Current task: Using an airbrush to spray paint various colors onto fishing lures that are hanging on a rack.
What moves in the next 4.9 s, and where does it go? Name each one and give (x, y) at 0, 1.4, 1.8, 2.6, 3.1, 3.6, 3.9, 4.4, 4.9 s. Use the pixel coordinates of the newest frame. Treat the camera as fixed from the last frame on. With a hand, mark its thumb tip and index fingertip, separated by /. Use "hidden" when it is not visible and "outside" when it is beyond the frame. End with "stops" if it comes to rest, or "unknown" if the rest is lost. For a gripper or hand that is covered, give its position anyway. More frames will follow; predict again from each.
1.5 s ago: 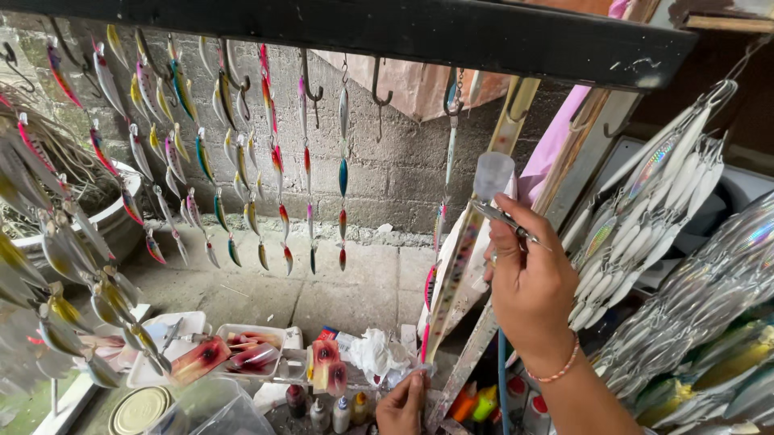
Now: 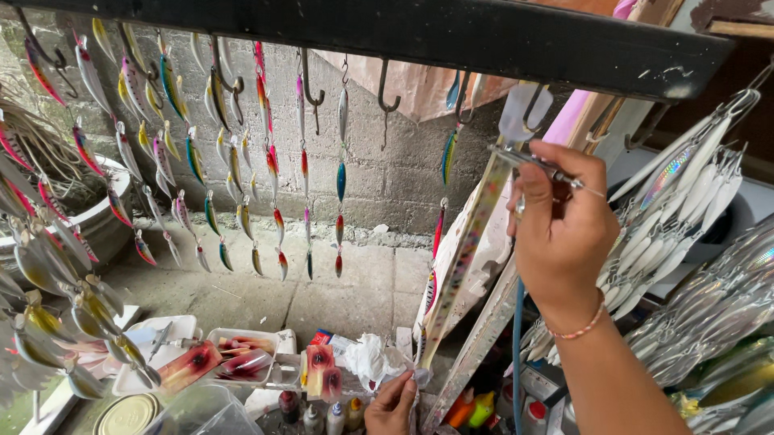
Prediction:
silver airbrush with translucent cup: (525, 161) (524, 139) (522, 144) (514, 219) (529, 185) (533, 161) (506, 211) (521, 167) (508, 220)
right hand: (530, 174)/(538, 154) (527, 145)/(541, 137) (528, 154)/(533, 144) (518, 232)/(521, 213) (532, 202)/(543, 190) (536, 173)/(542, 155) (512, 225)/(520, 210) (525, 180)/(536, 160) (507, 238)/(515, 216)

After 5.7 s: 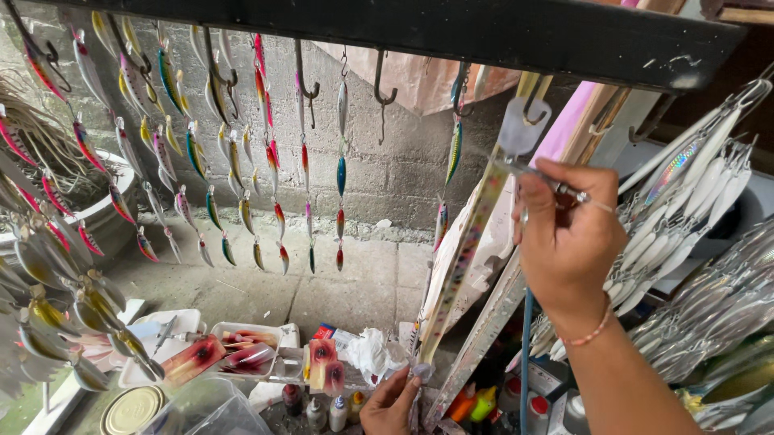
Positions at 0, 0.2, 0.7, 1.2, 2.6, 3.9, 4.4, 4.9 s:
silver airbrush with translucent cup: (528, 174) (533, 163) (506, 277) (505, 286) (516, 245) (523, 239) (520, 247) (512, 221)
left hand: (418, 377)/(404, 367) (414, 379)/(399, 366) (419, 378)/(417, 368) (426, 378)/(425, 366) stops
right hand: (530, 185)/(546, 172) (539, 176)/(550, 161) (507, 293)/(519, 283) (510, 301)/(510, 284) (517, 256)/(527, 249) (519, 247)/(530, 236) (521, 258)/(534, 253) (509, 227)/(525, 219)

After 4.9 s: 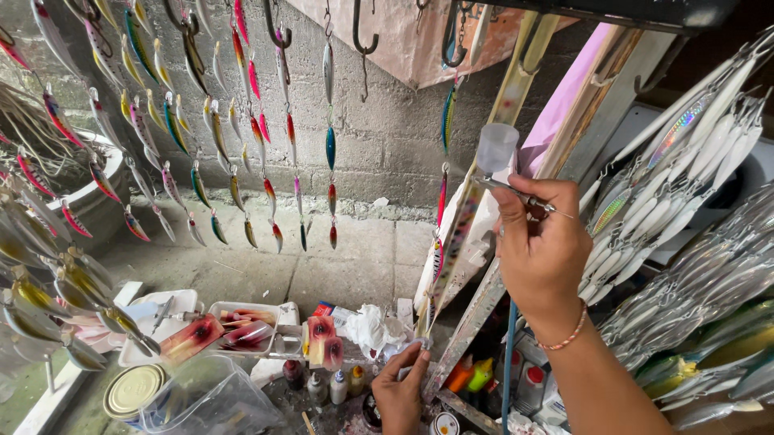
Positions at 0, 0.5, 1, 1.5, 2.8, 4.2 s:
silver airbrush with translucent cup: (505, 188) (499, 192) (502, 250) (496, 265) (504, 251) (500, 287)
right hand: (502, 194)/(519, 186) (497, 197)/(513, 189) (504, 265)/(509, 247) (500, 282)/(505, 263) (505, 268)/(522, 259) (502, 302)/(504, 283)

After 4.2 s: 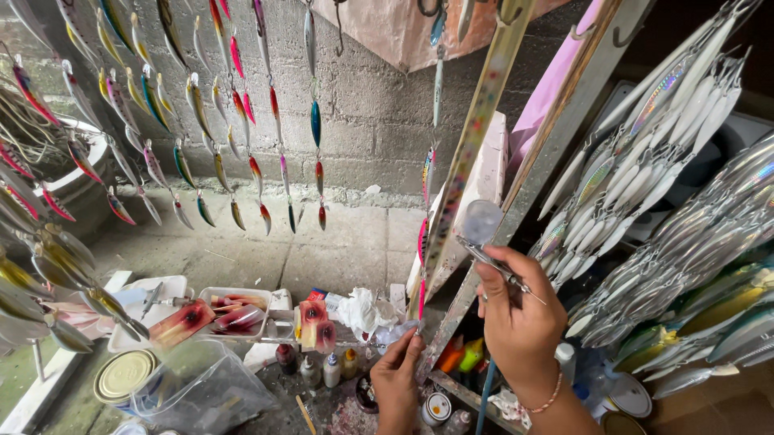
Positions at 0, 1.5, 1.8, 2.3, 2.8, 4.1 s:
silver airbrush with translucent cup: (486, 257) (476, 300) (493, 257) (493, 249) (484, 232) (494, 250)
left hand: (418, 340)/(414, 328) (433, 342)/(430, 331) (433, 346)/(425, 332) (429, 343)/(423, 328) stops
right hand: (488, 272)/(490, 254) (476, 314)/(479, 294) (494, 269)/(498, 256) (490, 261)/(506, 252) (481, 243)/(496, 233) (492, 262)/(500, 247)

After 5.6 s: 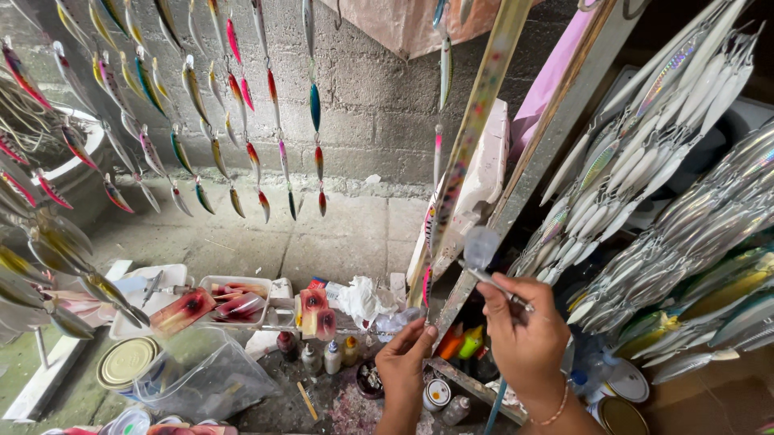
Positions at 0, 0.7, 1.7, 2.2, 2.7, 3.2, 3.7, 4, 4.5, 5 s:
silver airbrush with translucent cup: (486, 278) (470, 346) (480, 329) (482, 304) (487, 306) (480, 323) (472, 290) (477, 330) (480, 314) (484, 305)
right hand: (483, 296)/(500, 281) (476, 359)/(482, 345) (481, 350)/(492, 333) (485, 323)/(492, 302) (489, 322)/(493, 304) (478, 338)/(488, 319) (472, 306)/(483, 293) (474, 346)/(487, 330) (481, 332)/(490, 315) (486, 320)/(489, 302)

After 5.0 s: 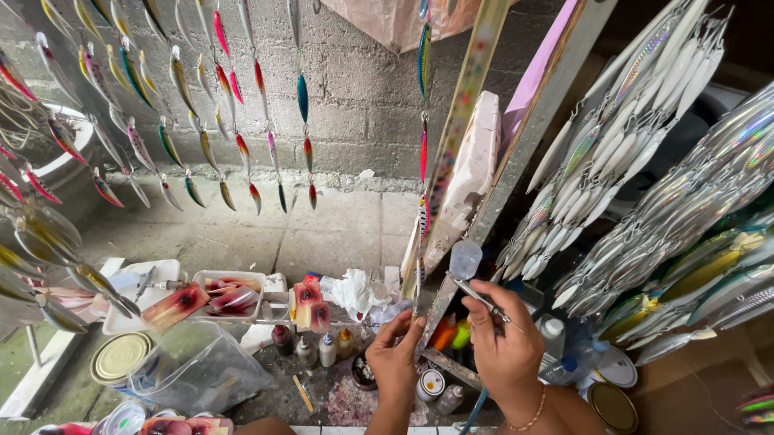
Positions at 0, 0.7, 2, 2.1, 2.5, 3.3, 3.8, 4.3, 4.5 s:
silver airbrush with translucent cup: (472, 291) (474, 299) (463, 323) (468, 319) (477, 300) (449, 318) (378, 269) (367, 277) (365, 281)
chain of green and pink striped fishing lures: (423, 188) (420, 189) (424, 188) (424, 190) (424, 188) (415, 185) (400, 178) (406, 183) (415, 184)
left hand: (423, 320)/(413, 310) (417, 320)/(412, 309) (422, 320)/(415, 309) (421, 320)/(416, 308) (425, 323)/(415, 313) (408, 324)/(398, 321) (373, 329)/(359, 329) (359, 338)/(368, 333) (361, 336)/(371, 329)
right hand: (474, 306)/(477, 288) (472, 317)/(484, 304) (464, 336)/(471, 320) (471, 330)/(475, 313) (473, 317)/(487, 303) (451, 331)/(466, 302) (377, 281)/(385, 275) (364, 284)/(369, 280) (368, 330)/(368, 328)

